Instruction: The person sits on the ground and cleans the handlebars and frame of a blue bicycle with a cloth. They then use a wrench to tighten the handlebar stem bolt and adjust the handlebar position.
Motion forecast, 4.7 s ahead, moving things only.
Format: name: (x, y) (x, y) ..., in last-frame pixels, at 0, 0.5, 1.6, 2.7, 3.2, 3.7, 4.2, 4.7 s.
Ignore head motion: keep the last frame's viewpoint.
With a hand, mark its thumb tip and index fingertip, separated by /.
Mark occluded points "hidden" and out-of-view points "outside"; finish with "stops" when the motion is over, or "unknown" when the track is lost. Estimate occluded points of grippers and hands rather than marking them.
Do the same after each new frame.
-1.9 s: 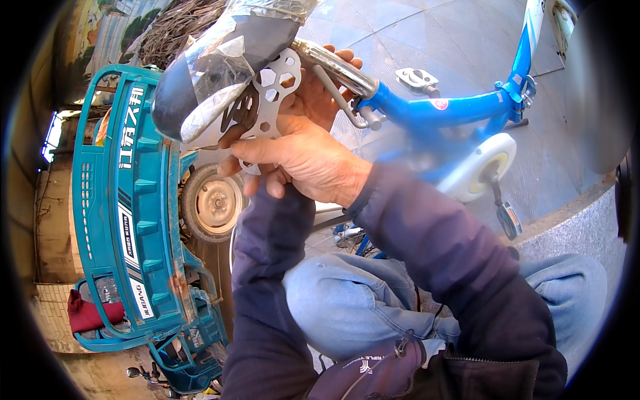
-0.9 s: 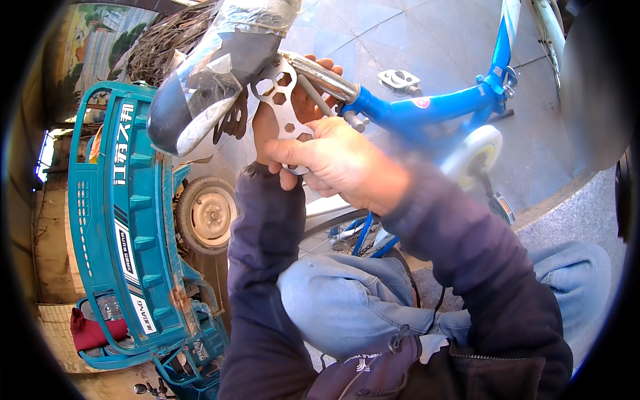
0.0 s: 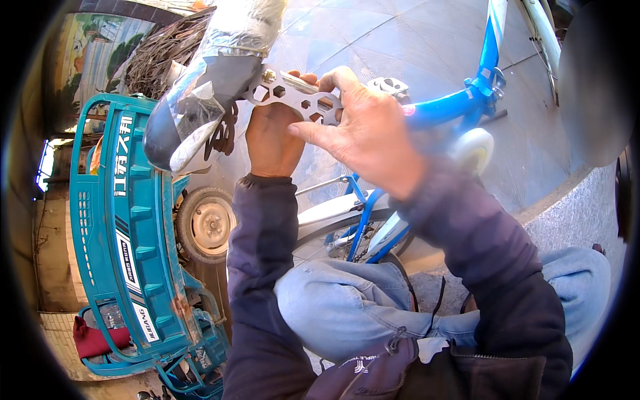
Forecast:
flat silver multi-hole hex wrench: (294, 96) (294, 91) (310, 90) (266, 131) (249, 129) (253, 129) (255, 125) (257, 124)
left hand: (259, 94)/(292, 75) (264, 92)/(293, 71) (292, 92)/(298, 69) (262, 92)/(290, 72) (264, 88)/(291, 66) (267, 88)/(299, 61) (263, 88)/(297, 64) (233, 107)/(278, 70)
right hand: (303, 125)/(325, 86) (311, 119)/(314, 77) (319, 115)/(326, 87) (269, 144)/(272, 162) (245, 146)/(248, 168) (251, 146)/(249, 166) (252, 141)/(258, 152) (258, 141)/(259, 152)

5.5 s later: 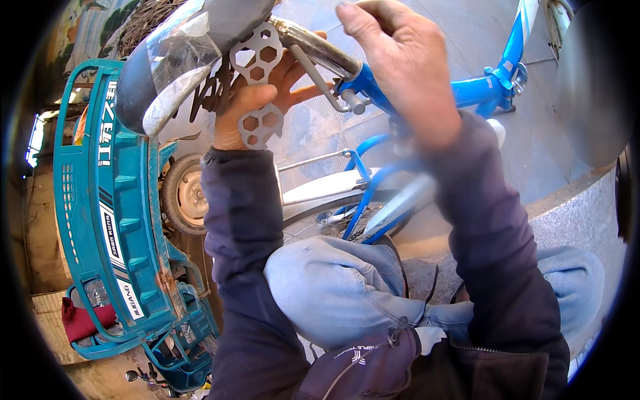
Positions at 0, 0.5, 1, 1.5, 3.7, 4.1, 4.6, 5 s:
flat silver multi-hole hex wrench: (258, 88) (263, 86) (286, 76) (297, 68) (285, 98) (265, 96) (256, 90) (260, 91)
left hand: (269, 88)/(294, 31) (277, 75)/(295, 28) (303, 53)/(310, 36) (286, 44)/(309, 33) (257, 50)/(304, 31) (265, 53)/(297, 29) (294, 67)/(308, 36) (293, 61)/(308, 37)
right hand: (338, 11)/(343, 25) (310, 35)/(311, 53) (308, 35)/(317, 54) (303, 97)/(323, 41) (268, 125)/(276, 125) (250, 127)/(262, 128) (244, 120)/(260, 115) (250, 117)/(268, 115)

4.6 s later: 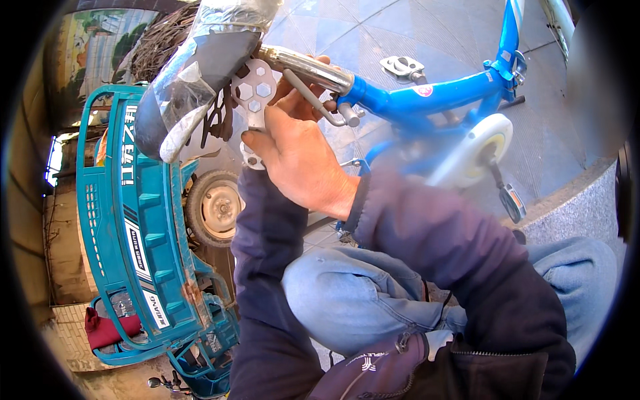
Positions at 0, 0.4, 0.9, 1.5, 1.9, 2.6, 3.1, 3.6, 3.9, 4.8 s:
flat silver multi-hole hex wrench: (256, 114) (260, 114) (280, 106) (285, 95) (286, 94) (284, 95) (298, 63) (320, 67) (314, 73) (261, 108)
left hand: (290, 87)/(301, 55) (289, 81)/(301, 56) (284, 85)/(309, 58) (274, 80)/(305, 58) (271, 96)/(296, 48) (258, 101)/(303, 48) (281, 59)/(311, 54) (261, 84)/(298, 47) (253, 99)/(297, 46) (213, 89)/(291, 44)
right hand: (249, 142)/(263, 136) (254, 139)/(270, 135) (275, 121)/(278, 106) (283, 106)/(292, 95) (287, 105)/(299, 104) (286, 103)/(294, 112) (304, 50)/(319, 50) (325, 57)/(334, 67) (320, 65)/(320, 78) (264, 119)/(273, 132)

